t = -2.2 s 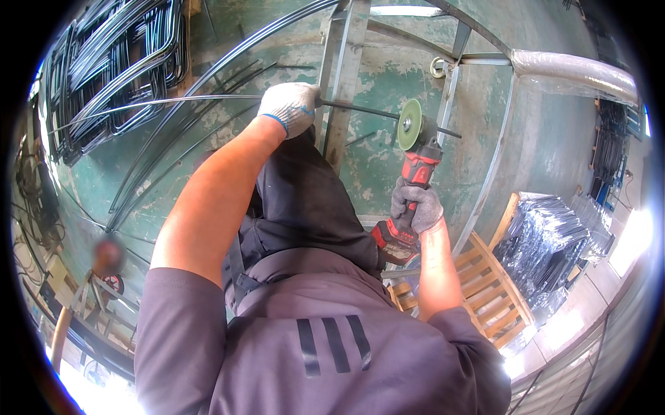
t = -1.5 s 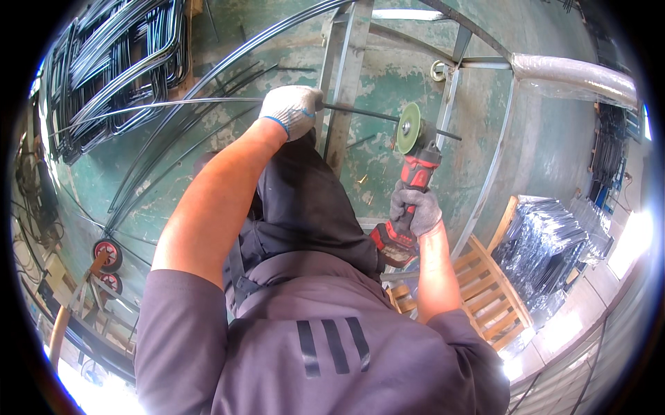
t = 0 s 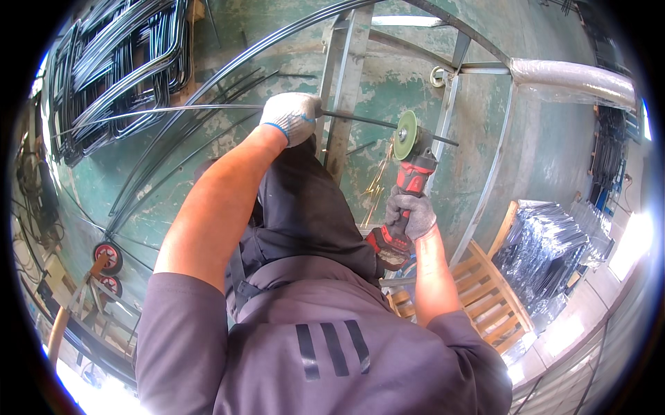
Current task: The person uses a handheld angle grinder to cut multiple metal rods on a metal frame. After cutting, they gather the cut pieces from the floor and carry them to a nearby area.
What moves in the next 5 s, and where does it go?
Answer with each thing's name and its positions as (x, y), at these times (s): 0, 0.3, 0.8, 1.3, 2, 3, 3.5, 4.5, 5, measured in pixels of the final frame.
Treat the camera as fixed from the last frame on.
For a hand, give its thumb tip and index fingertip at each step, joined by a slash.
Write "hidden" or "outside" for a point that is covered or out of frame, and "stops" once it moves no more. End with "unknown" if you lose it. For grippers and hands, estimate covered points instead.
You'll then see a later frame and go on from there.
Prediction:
red cordless angle grinder: hidden (410, 180) (410, 181) (425, 188) (417, 168) (420, 167) stops
thin dark metal rod: (291, 109) (292, 111) (271, 109) (265, 114) (270, 113) stops

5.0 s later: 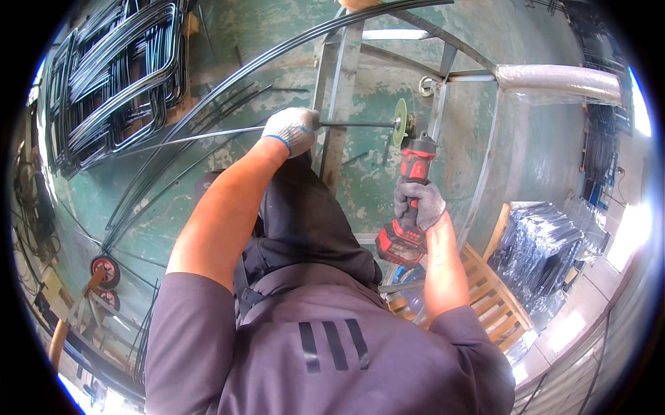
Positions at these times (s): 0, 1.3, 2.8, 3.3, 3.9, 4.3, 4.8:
red cordless angle grinder: (415, 174) (428, 193) (444, 156) (447, 154) (415, 199) (412, 194) (411, 192)
thin dark metal rod: hidden (234, 82) (258, 131) (273, 126) (288, 123) stops
left hand: (309, 128)/(314, 126) (237, 86)/(235, 81) (216, 127)/(219, 122) (292, 136)/(289, 133) (307, 129)/(306, 127) (310, 125)/(308, 125) (309, 128)/(313, 126)
right hand: (404, 188)/(404, 190) (415, 201)/(413, 194) (429, 152)/(430, 153) (430, 155)/(430, 151) (404, 208)/(401, 202) stops

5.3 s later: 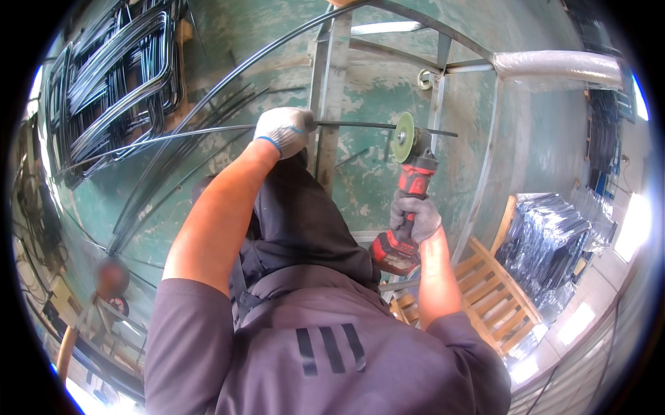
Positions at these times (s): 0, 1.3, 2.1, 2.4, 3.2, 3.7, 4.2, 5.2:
thin dark metal rod: (286, 123) (285, 125) (285, 124) (285, 125) (284, 125) (285, 125) (285, 125) (267, 126)

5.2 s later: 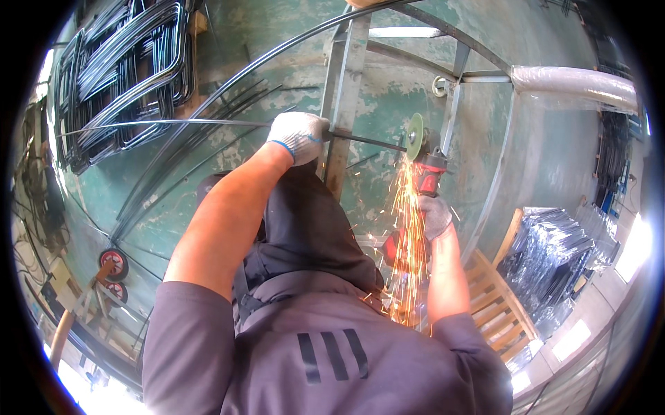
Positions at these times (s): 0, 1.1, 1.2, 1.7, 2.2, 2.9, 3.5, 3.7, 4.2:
thin dark metal rod: (279, 126) (251, 141) (251, 143) (253, 143) (260, 140) (262, 137) (256, 141) (221, 153) hidden
left hand: (322, 137)/(320, 135) (302, 133)/(297, 131) (302, 134)/(296, 132) (307, 135)/(301, 132) (309, 132)/(306, 132) (311, 134)/(306, 133) (302, 134)/(300, 133) (263, 136)/(261, 135) (259, 74)/(253, 67)

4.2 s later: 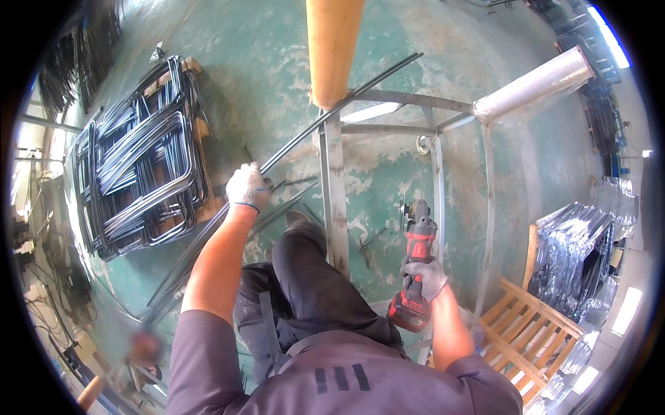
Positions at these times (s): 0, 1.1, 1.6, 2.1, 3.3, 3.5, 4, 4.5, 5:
red cordless angle grinder: (419, 255) (446, 185) (421, 211) (428, 219) (418, 265) stops
thin dark metal rod: (249, 183) (255, 220) (278, 220) (301, 222) (300, 216) stops
left hand: (261, 180)/(255, 174) (239, 227)/(239, 219) (265, 220)/(265, 215) (328, 222)/(324, 223) (323, 218)/(315, 218) stops
right hand: (408, 268)/(407, 263) (432, 188)/(432, 179) (408, 216)/(412, 214) (415, 224)/(416, 219) (408, 279)/(408, 277) stops

